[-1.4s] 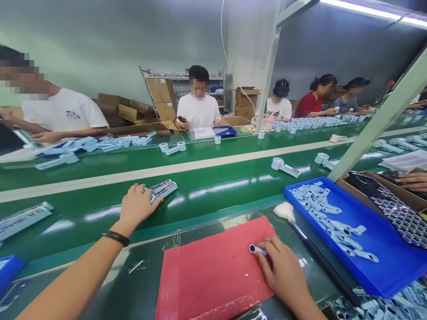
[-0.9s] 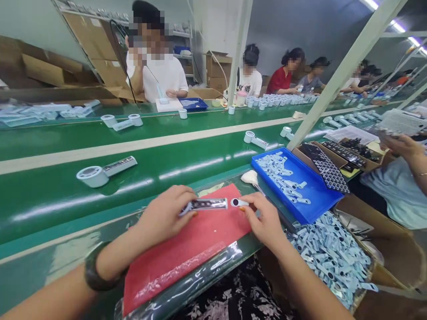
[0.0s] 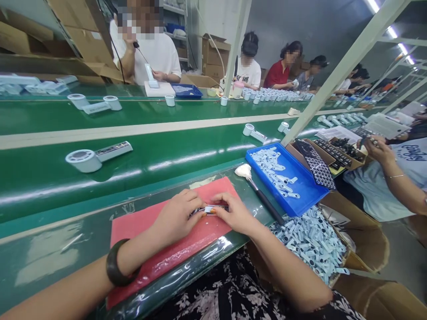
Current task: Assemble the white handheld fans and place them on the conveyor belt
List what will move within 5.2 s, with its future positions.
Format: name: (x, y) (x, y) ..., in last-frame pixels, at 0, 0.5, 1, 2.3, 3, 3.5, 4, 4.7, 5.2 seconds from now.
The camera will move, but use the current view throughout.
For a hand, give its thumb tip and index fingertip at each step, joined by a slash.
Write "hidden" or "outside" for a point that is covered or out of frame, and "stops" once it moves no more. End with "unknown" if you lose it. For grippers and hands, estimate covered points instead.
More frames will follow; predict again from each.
white handheld fan: (204, 211) (208, 220) (227, 143) (242, 138) stops
white handheld fan: (98, 156) (98, 156) hidden (175, 169) (199, 219) (207, 219) (213, 228) (202, 210) (206, 226)
small pale blue handle cover: (211, 210) (210, 219) (207, 147) hidden hidden hidden hidden hidden hidden
small pale blue handle cover: hidden hidden hidden (222, 211) (207, 209) (208, 216) (208, 225) (206, 207) (206, 220)
left hand: (203, 210)/(205, 212) (204, 223)/(207, 217) (206, 146)/(205, 143) (164, 173)/(168, 166) (206, 221)/(210, 204) (205, 216)/(207, 217) (207, 230)/(212, 217) (205, 211)/(208, 208) (206, 221)/(206, 217)
right hand: (212, 210)/(210, 202) (210, 224)/(205, 208) (268, 200)/(264, 191) (221, 220)/(223, 209) (211, 214)/(211, 209) (211, 218)/(210, 207) (211, 229)/(206, 210) (211, 209)/(207, 208) (213, 220)/(210, 217)

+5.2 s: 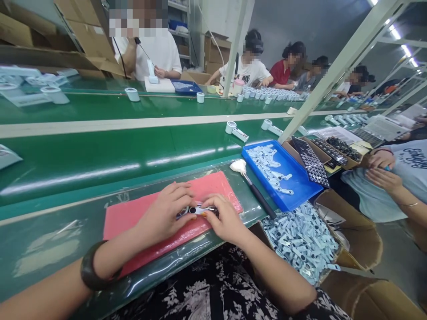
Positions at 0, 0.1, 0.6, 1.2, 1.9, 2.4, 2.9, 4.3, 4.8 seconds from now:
white handheld fan: (192, 212) (192, 212) (203, 208) (203, 209) (245, 152) (231, 127) (222, 128) stops
white handheld fan: (7, 157) (7, 157) (7, 157) (7, 157) hidden hidden hidden (198, 193) (200, 192)
small pale blue handle cover: (197, 211) (196, 213) (198, 215) (199, 216) (206, 156) hidden hidden hidden hidden
small pale blue handle cover: hidden hidden hidden hidden hidden hidden (214, 201) (203, 195) (204, 196)
left hand: (197, 211)/(197, 207) (198, 217)/(199, 208) (193, 219)/(198, 209) (192, 217)/(199, 212) (202, 154)/(202, 152) (203, 141)/(206, 133) unknown
right hand: (204, 211)/(201, 208) (206, 215)/(201, 205) (198, 220)/(193, 203) (200, 220)/(196, 207) (271, 189)/(268, 181) (281, 191)/(280, 189) (214, 200)/(210, 194) (211, 193)/(211, 196) (211, 194)/(210, 197)

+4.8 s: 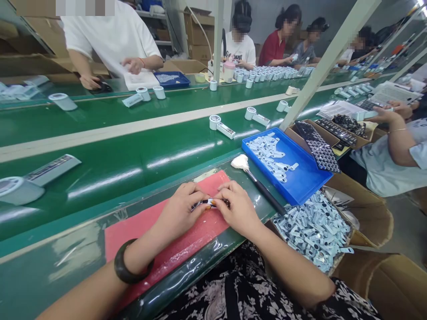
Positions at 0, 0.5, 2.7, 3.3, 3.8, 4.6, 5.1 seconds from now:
white handheld fan: (202, 204) (211, 214) (264, 111) stops
white handheld fan: (39, 180) (39, 180) (169, 206) (185, 214) (195, 215) (191, 223) (210, 160)
small pale blue handle cover: (207, 203) (214, 213) hidden hidden hidden hidden hidden
small pale blue handle cover: hidden hidden (231, 201) (197, 208) (197, 219) (196, 223) hidden
left hand: (207, 201)/(210, 200) (208, 219)/(212, 212) (157, 212)/(165, 198) (191, 221)/(196, 208) (187, 222)/(194, 217) (194, 227)/(200, 217) unknown
right hand: (214, 200)/(214, 203) (215, 217)/(209, 205) (235, 201)/(234, 198) (198, 213)/(200, 208) (197, 224)/(195, 205) (202, 220)/(196, 211) (251, 199)/(244, 188)

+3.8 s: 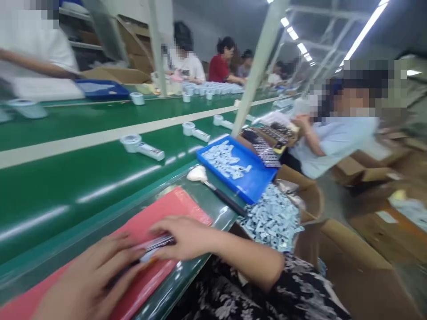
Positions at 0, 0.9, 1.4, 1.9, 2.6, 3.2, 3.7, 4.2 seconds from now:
white handheld fan: (147, 250) (142, 262) (164, 178) (175, 133) stops
dark sheet of round stickers: (262, 148) (262, 148) (262, 148) (261, 145) (257, 161) (260, 166) (259, 166) (260, 171)
left hand: (135, 263)/(147, 252) (147, 265)/(154, 249) unknown
right hand: (150, 260)/(147, 236) (157, 253)/(149, 244) (212, 211)/(204, 201) (266, 147)/(269, 143) (263, 157)/(261, 151) (266, 158)/(265, 155) (270, 160)/(268, 157) (269, 165)/(269, 162)

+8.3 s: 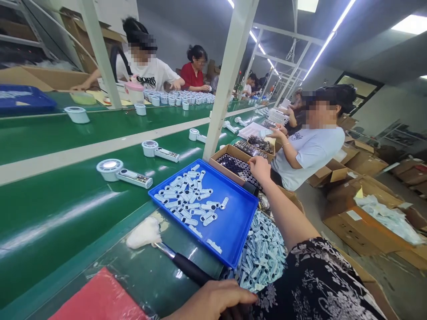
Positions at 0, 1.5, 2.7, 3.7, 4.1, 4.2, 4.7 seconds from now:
small pale blue handle cover: hidden (194, 223) (202, 223) (203, 226) (205, 225) (203, 229) (195, 274)
dark sheet of round stickers: (240, 169) (251, 174) stops
left hand: outside/(258, 307) (195, 226)/(192, 222) (204, 229)/(199, 223) (206, 231)/(200, 224) (207, 231)/(202, 224) (208, 234)/(203, 227) (190, 300)/(194, 287)
right hand: (250, 162)/(249, 163) (196, 218)/(203, 214) (206, 216)/(206, 219) (208, 217)/(204, 220) (208, 216)/(204, 214) (209, 219)/(202, 214) (192, 280)/(187, 269)

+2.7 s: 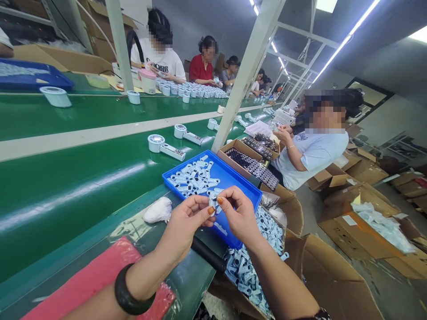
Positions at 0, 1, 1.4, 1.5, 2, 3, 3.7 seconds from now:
small pale blue handle cover: (215, 204) (215, 207) (216, 206) (215, 209) (208, 245) outside outside
left hand: (217, 208)/(211, 204) (219, 211)/(211, 206) (220, 210)/(213, 206) (222, 212)/(214, 208) (208, 261)/(206, 256) outside outside
right hand: (218, 197)/(217, 201) (220, 200)/(216, 201) (219, 199)/(216, 197) (221, 201)/(214, 196) (205, 251)/(199, 242) outside outside

